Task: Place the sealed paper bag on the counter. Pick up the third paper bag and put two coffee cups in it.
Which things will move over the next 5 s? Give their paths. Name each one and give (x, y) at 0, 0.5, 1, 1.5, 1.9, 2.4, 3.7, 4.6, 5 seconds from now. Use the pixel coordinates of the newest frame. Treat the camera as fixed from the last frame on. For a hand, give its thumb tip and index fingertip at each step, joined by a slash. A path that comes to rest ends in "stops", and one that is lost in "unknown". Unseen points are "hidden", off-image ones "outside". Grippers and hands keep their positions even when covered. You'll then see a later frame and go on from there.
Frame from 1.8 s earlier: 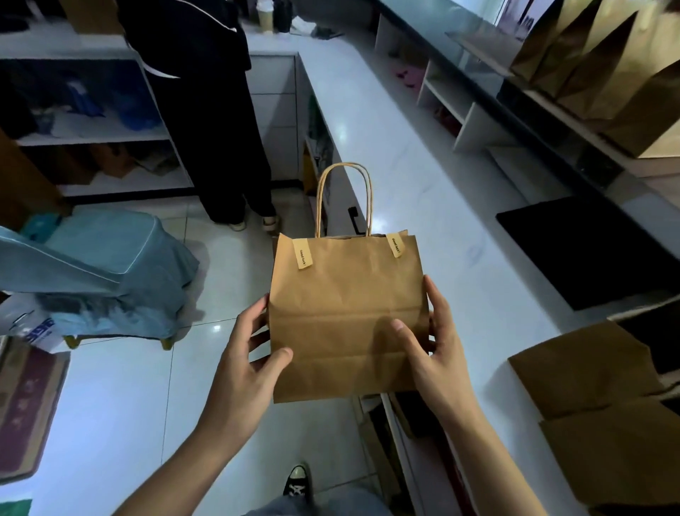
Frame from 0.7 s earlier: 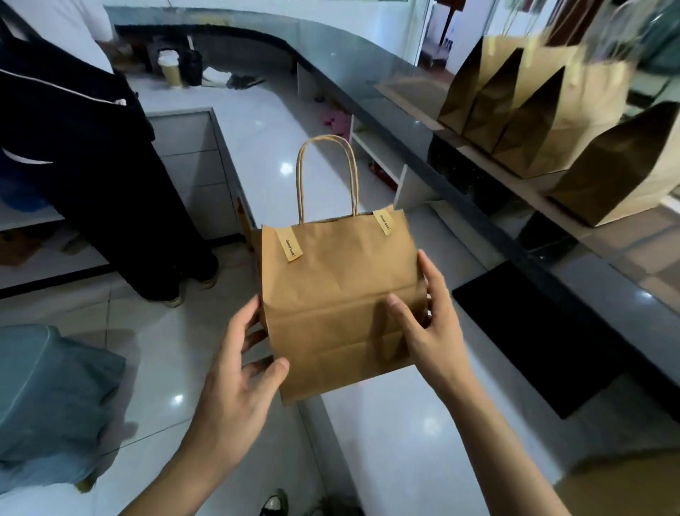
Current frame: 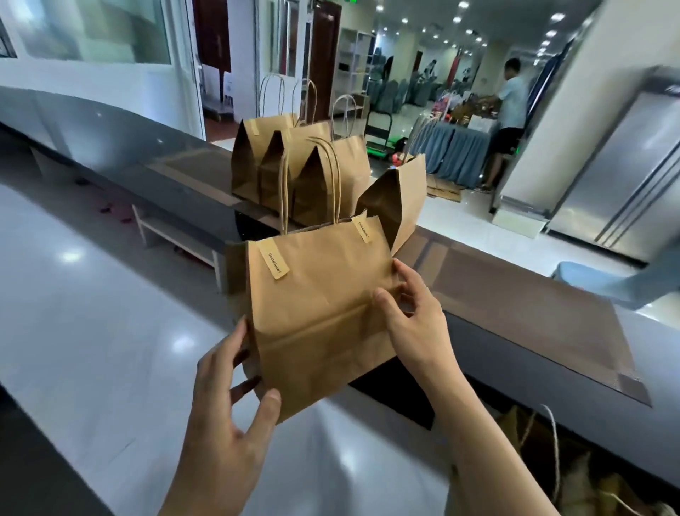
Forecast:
sealed brown paper bag: (317, 311) (397, 275) (415, 270) (426, 245) (428, 235) (430, 226) (430, 233) stops
left hand: (274, 391)/(250, 325) (387, 345)/(381, 278) (425, 338)/(426, 276) (442, 306)/(446, 255) (445, 292)/(451, 245) (446, 286)/(451, 243) (509, 401)/(540, 401) (467, 427)/(466, 449) (456, 427)/(464, 438)
right hand: (376, 285)/(393, 257) (463, 251)/(464, 234) (465, 244)/(470, 231) (460, 241)/(462, 230) (462, 237)/(456, 236) (460, 233)/(455, 229) outside outside outside

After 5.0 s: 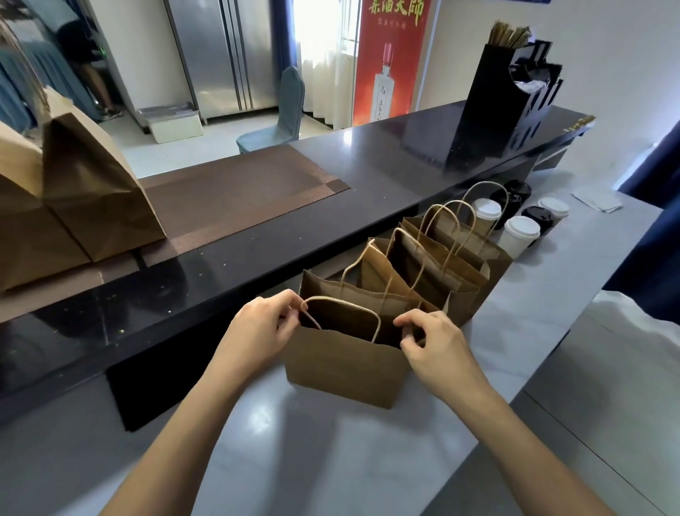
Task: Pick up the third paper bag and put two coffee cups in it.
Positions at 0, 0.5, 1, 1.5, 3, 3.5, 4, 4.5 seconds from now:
open brown paper bag: (348, 346) (346, 363) (375, 392) (487, 430) outside outside (673, 253) (658, 236)
left hand: (294, 312)/(304, 311) (280, 348)/(309, 332) (307, 394)/(335, 356) (415, 429)/(459, 392) outside (670, 293)/outside (657, 268)/(656, 239) (661, 246)/(636, 222)
right hand: (400, 331)/(393, 318) (405, 359)/(398, 320) (438, 401)/(434, 338) (574, 449)/(561, 376) outside outside outside (674, 227)/(647, 204)

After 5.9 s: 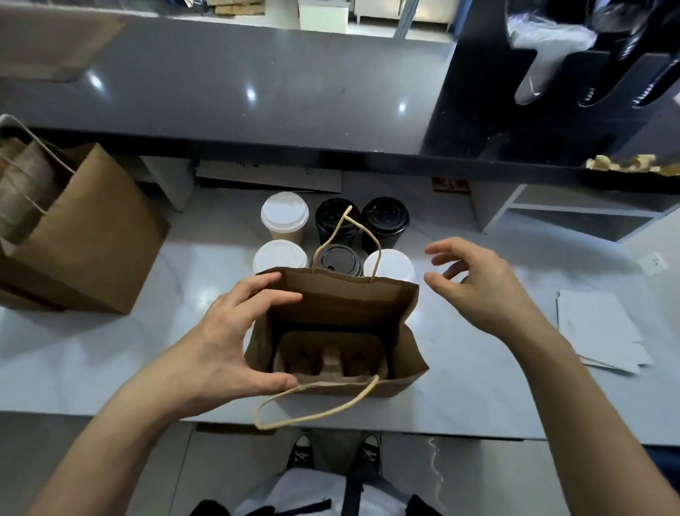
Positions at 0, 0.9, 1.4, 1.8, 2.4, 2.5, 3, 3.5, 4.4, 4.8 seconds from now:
open brown paper bag: (335, 334) (352, 332) (360, 336) (359, 345) (353, 332) (353, 335) (351, 335) (351, 336) (353, 332) (351, 328)
tan coffee cup with white lid: (389, 267) (424, 261) (470, 208) (373, 273) (323, 328) (316, 335) (310, 342) (316, 339) (311, 353) (314, 345)
left hand: (295, 388)/(305, 298) (315, 393)/(317, 300) (324, 388)/(323, 285) (324, 386)/(316, 270) (324, 388)/(304, 257) (322, 390)/(304, 259) (321, 391)/(303, 261) (320, 394)/(304, 265) (324, 395)/(309, 266) (325, 396)/(310, 269)
right hand: (420, 276)/(422, 250) (415, 290)/(432, 237) (479, 245)/(505, 155) (390, 339)/(382, 217) (328, 364)/(301, 292) (323, 364)/(297, 298) (318, 370)/(294, 306) (328, 359)/(301, 302) (322, 366)/(289, 315) (331, 352)/(313, 316)

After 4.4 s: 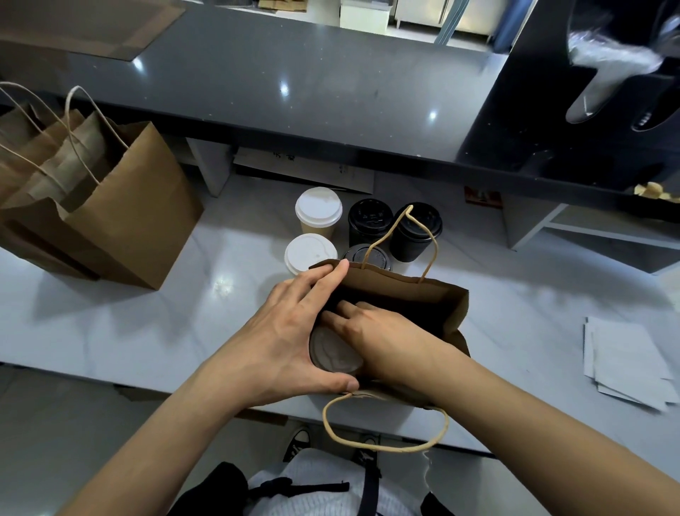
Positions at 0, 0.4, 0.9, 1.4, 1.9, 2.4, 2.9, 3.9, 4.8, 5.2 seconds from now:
black coffee cup with black lid: (415, 231) (415, 231) (415, 231) (415, 227) (424, 227) (499, 220) (456, 310) (400, 331) (397, 343) (399, 343)
left hand: (354, 391)/(352, 262) (355, 392)/(352, 265) (360, 389)/(357, 264) (363, 390)/(360, 264) (364, 390)/(361, 266) (363, 389)/(361, 268) (363, 392)/(365, 268) (362, 393)/(363, 271) stops
right hand: (346, 363)/(317, 309) (361, 350)/(345, 313) (474, 229)/(467, 231) (409, 241)/(433, 194) (413, 239)/(437, 200) (502, 239)/(547, 175) (455, 364)/(466, 251) (399, 353)/(404, 299) (419, 344)/(405, 317) (404, 355)/(400, 305)

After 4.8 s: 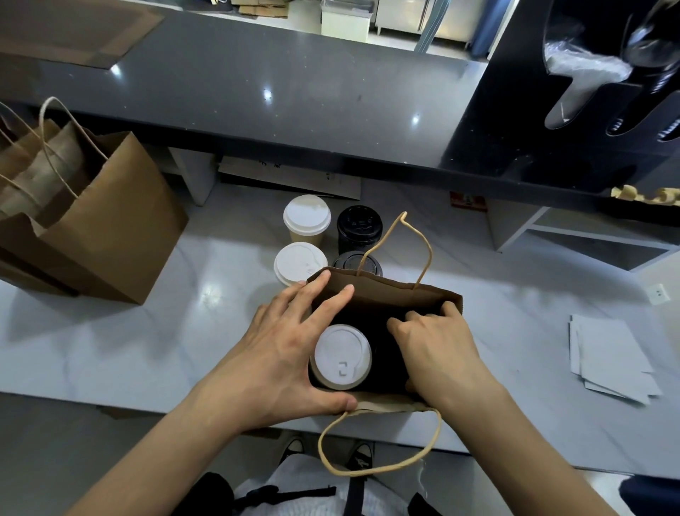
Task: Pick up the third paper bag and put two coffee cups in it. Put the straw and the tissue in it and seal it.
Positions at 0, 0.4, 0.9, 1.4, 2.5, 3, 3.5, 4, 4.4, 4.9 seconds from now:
open brown paper bag: (384, 340) (382, 342) (399, 359) (444, 388) (609, 399) (599, 338) (607, 297) (617, 296) (616, 287) (616, 287)
tan coffee cup with white lid: (341, 357) (341, 357) (351, 361) (389, 387) (552, 398) (547, 341) (562, 308) (571, 300) (571, 295) (571, 295)
black coffee cup with black lid: (391, 351) (393, 350) (415, 372) (457, 403) (627, 413) (613, 350) (623, 308) (632, 302) stops
left hand: (357, 406)/(353, 283) (357, 405)/(357, 285) (362, 424)/(378, 300) (412, 456)/(429, 325) (604, 461)/(593, 332) (595, 382)/(585, 276) (618, 339)/(588, 245) (619, 306)/(582, 239) (617, 264)/(594, 229) outside
right hand: (413, 350)/(398, 323) (398, 363)/(392, 312) (465, 370)/(466, 323) (528, 403)/(531, 343) outside (666, 347)/(659, 294) (662, 303)/(653, 255) (665, 292)/(655, 252) outside outside

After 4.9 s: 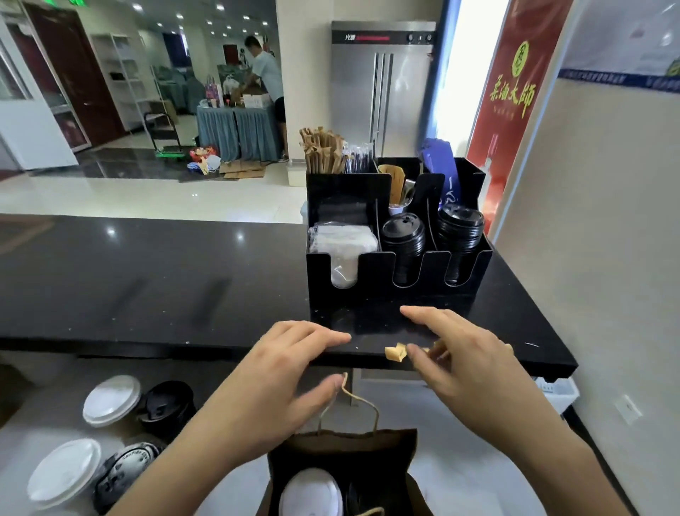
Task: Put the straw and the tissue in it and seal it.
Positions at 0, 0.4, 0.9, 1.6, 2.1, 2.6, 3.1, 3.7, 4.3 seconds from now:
thin wrapped straw: hidden hidden hidden hidden hidden hidden (363, 161) (373, 146) (376, 121)
left hand: (342, 379)/(352, 339) (361, 255)/(369, 230) (357, 194)/(362, 187) (343, 192)/(347, 184) (345, 195)/(350, 189) (340, 201)/(346, 195) (341, 204)/(347, 199) (342, 199)/(349, 196) (351, 177)/(355, 169)
right hand: (407, 347)/(398, 309) (397, 228)/(392, 212) (381, 168)/(379, 168) (346, 171)/(358, 168) (364, 156)/(366, 157) (345, 165)/(353, 160) (358, 153)/(367, 152) (372, 129)/(373, 133) (381, 78)/(384, 82)

